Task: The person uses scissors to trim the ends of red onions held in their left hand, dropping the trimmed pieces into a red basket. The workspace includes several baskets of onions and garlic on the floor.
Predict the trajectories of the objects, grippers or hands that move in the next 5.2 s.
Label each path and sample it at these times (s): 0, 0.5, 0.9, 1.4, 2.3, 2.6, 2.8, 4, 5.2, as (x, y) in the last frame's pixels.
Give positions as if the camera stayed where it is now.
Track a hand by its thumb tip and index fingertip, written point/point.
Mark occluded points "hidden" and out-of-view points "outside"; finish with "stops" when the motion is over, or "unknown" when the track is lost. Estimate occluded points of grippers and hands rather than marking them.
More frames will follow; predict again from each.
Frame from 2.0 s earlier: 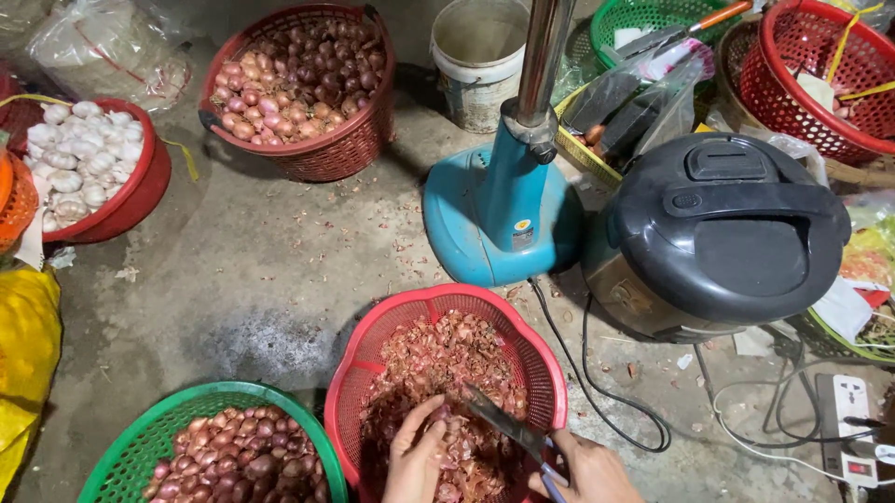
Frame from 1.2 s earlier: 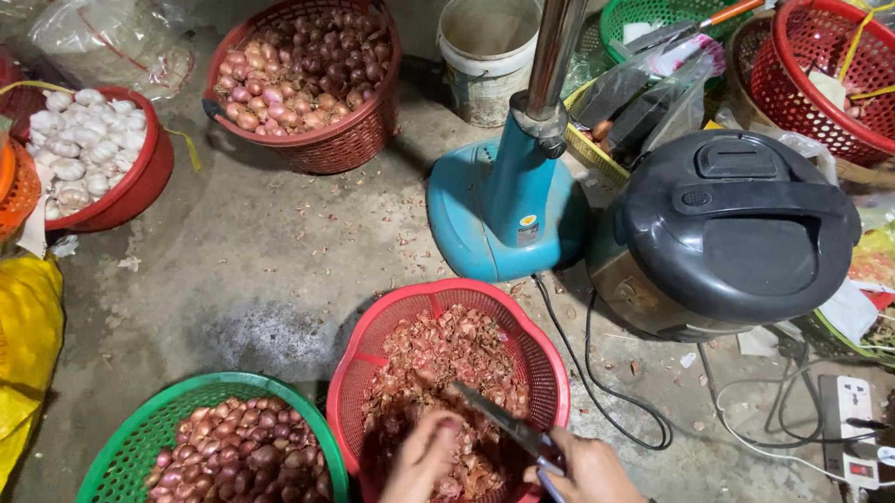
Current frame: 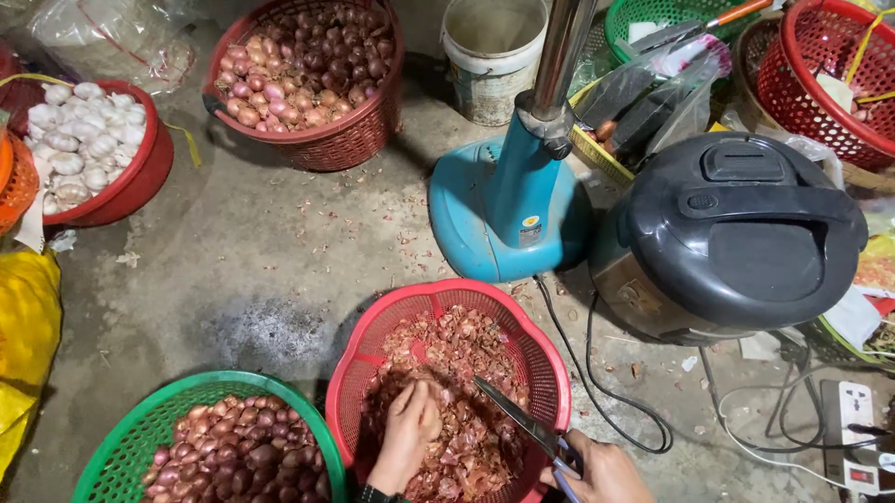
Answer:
scissors with purple handles: (547, 440) (540, 440) (537, 443) (522, 447) (525, 441) (507, 446) (510, 451) (560, 427) (568, 429)
small red onion: (425, 393) (430, 414) (426, 417) (443, 415) (445, 421) (447, 430) (442, 435) hidden hidden
left hand: (422, 386)/(442, 393) (430, 409)/(444, 419) (408, 403)/(447, 413) (445, 429)/(448, 410) (438, 431)/(443, 409) (448, 438)/(450, 417) (447, 440)/(448, 415) (452, 445)/(477, 423) outside/(498, 445)
right hand: (541, 475)/(570, 458) (534, 475)/(556, 456) (535, 478)/(555, 457) (529, 487)/(557, 451) (529, 481)/(553, 452) (513, 488)/(542, 450) (513, 489)/(550, 466) (555, 466)/(588, 452) (563, 465)/(594, 453)

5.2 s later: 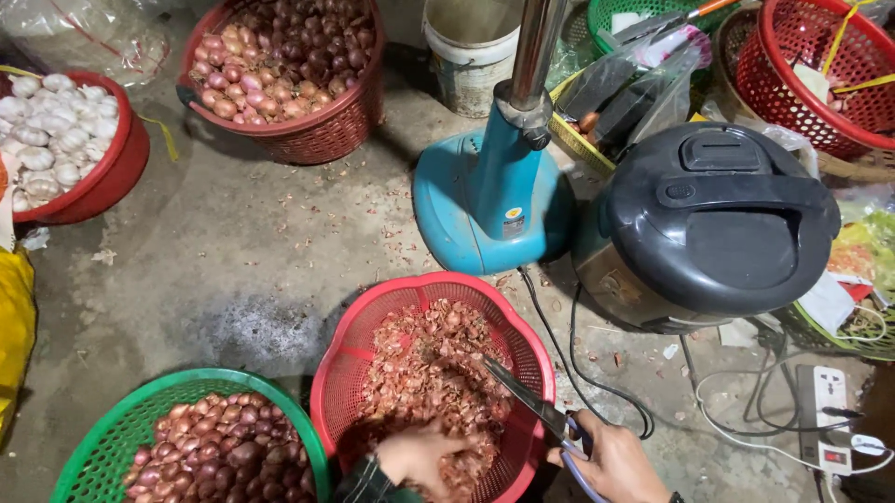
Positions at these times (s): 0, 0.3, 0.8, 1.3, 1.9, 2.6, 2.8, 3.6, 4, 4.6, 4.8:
scissors with purple handles: (552, 419) (559, 415) (556, 413) (544, 421) (513, 428) (531, 425) (530, 424) (498, 440) (497, 440) (520, 424) (524, 426)
small red onion: hidden hidden hidden (459, 377) (443, 409) (433, 414) (424, 416) (430, 423) (432, 431) (428, 423) (424, 426)
left hand: outside/(483, 438) (494, 393)/(497, 374) (448, 366)/(472, 348) (458, 388)/(467, 366) (463, 421)/(454, 405) (440, 415)/(450, 421) (435, 418)/(440, 429) (444, 432)/(446, 415) (451, 441)/(451, 425) (430, 425)/(442, 425) (429, 426)/(441, 430)
right hand: (547, 455)/(577, 442) (553, 451)/(584, 441) (550, 449)/(575, 436) (542, 456)/(572, 445) (511, 467)/(546, 441) (527, 462)/(554, 445) (527, 460)/(555, 447) (504, 483)/(528, 429) (499, 484)/(528, 435) (518, 465)/(551, 444) (525, 463)/(555, 445)

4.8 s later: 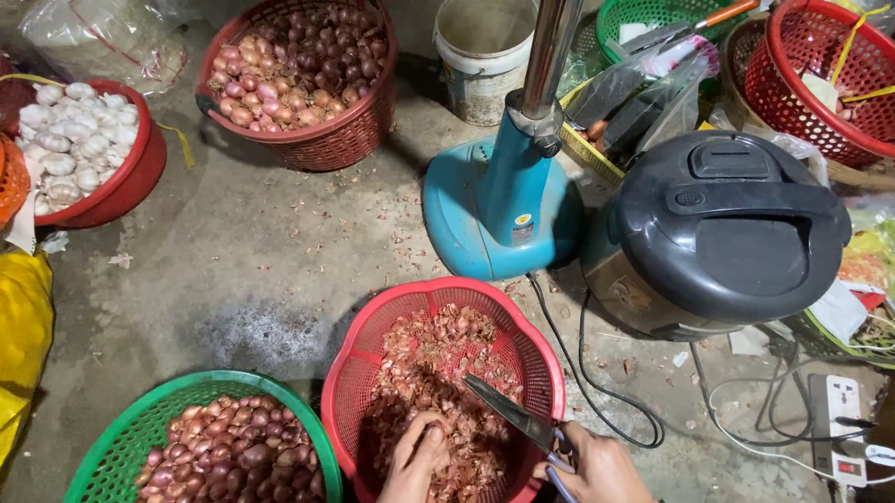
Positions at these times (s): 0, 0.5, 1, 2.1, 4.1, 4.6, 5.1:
left hand: (440, 428)/(452, 433) (415, 423)/(427, 446) (433, 426)/(447, 428) (437, 438)/(446, 407) (460, 386)/(469, 352) (426, 367)/(425, 351) (420, 394)/(431, 376)

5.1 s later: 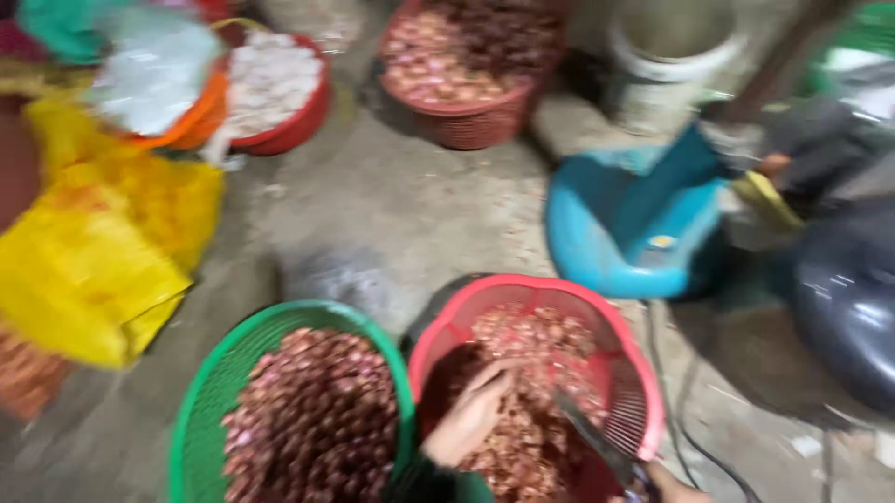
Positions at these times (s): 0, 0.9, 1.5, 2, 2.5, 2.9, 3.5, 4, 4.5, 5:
scissors with purple handles: (615, 461) (606, 462) (584, 460) (607, 455) (621, 463) (611, 467) (585, 476) (578, 481) (631, 461) (630, 464)
small red onion: (505, 374) (513, 404) (517, 423) (510, 418) (520, 415) (515, 424) (519, 421) (515, 425) hidden hidden
left hand: (512, 377)/(525, 364) (514, 412)/(524, 391) (524, 433)/(531, 412) (515, 423)/(525, 424) (513, 425)/(529, 400) (496, 403)/(526, 415) (512, 428)/(524, 407) (523, 451)/(530, 410) (529, 350)/(541, 339) (527, 351)/(540, 334)
right hand: (615, 497)/(626, 472) (601, 499)/(618, 459) outside/(618, 467) (601, 499)/(639, 486) (608, 494)/(647, 498) (601, 502)/(625, 484) outside/(619, 483) outside (618, 491)/(650, 496) (618, 496)/(652, 502)

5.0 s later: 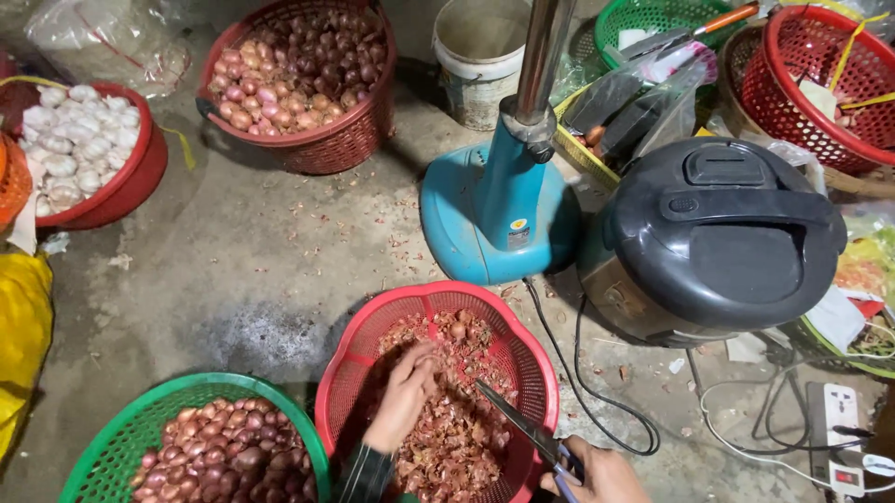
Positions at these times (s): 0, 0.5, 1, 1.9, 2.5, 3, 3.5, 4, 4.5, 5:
scissors with purple handles: (544, 442) (514, 449) (513, 448) (550, 431) (529, 442) (511, 444) (523, 443) (542, 432) (537, 442) (532, 448)
small red onion: (428, 363) (452, 420) (457, 436) hidden hidden hidden hidden hidden hidden hidden
small red onion: (457, 330) (457, 330) (457, 330) (455, 328) (446, 399) (449, 429) (453, 425) (435, 411) (430, 424) (433, 422)
left hand: (427, 365)/(438, 344) (444, 433)/(450, 404) (457, 445)/(464, 417) (464, 340)/(464, 335) (438, 406)/(451, 396) (447, 434)/(448, 419) (447, 431)/(461, 416) (438, 423)/(442, 392) (428, 429)/(423, 392) (431, 426)/(439, 421)
right hand: (538, 477)/(569, 470) (516, 494)/(541, 438) (507, 485)/(543, 464) (542, 467)/(575, 459) (530, 483)/(564, 459) (512, 486)/(542, 451) (519, 481)/(545, 463) (536, 469)/(569, 459) (532, 477)/(559, 463) (530, 485)/(554, 462)

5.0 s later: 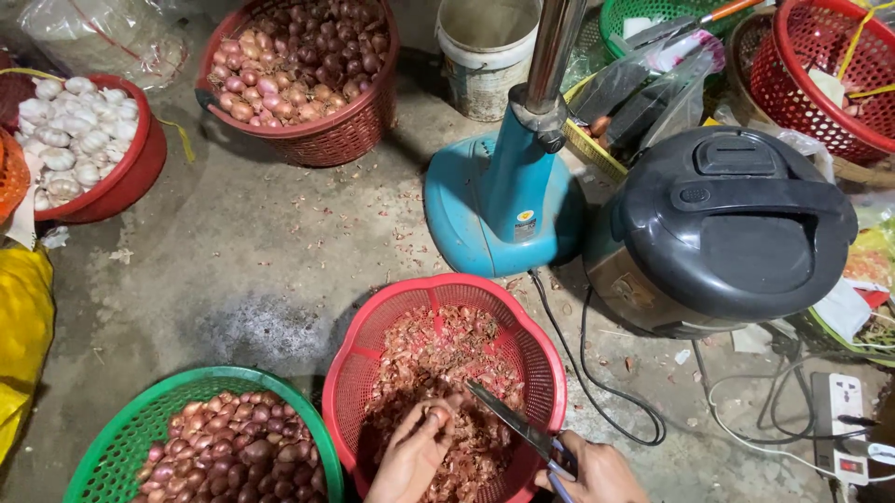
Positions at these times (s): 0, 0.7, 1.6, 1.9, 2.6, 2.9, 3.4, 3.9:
scissors with purple handles: (537, 440) (511, 439) (513, 451) (508, 445) (564, 423) (566, 419) stops
small red onion: (439, 415) (453, 427) (448, 421) (452, 437) hidden hidden hidden hidden
left hand: (436, 419)/(444, 414) (453, 433)/(454, 410) (451, 429)/(449, 407) (468, 444)/(475, 425) (484, 475)/(486, 415) (393, 403)/(414, 397) (479, 352)/(491, 333) (447, 341)/(462, 324)
right hand: (535, 477)/(559, 454) (513, 481)/(552, 458) (522, 489)/(547, 448) (511, 486)/(543, 453) (557, 457)/(587, 444) (560, 454)/(588, 445) (566, 450)/(602, 448) (564, 455)/(597, 452)

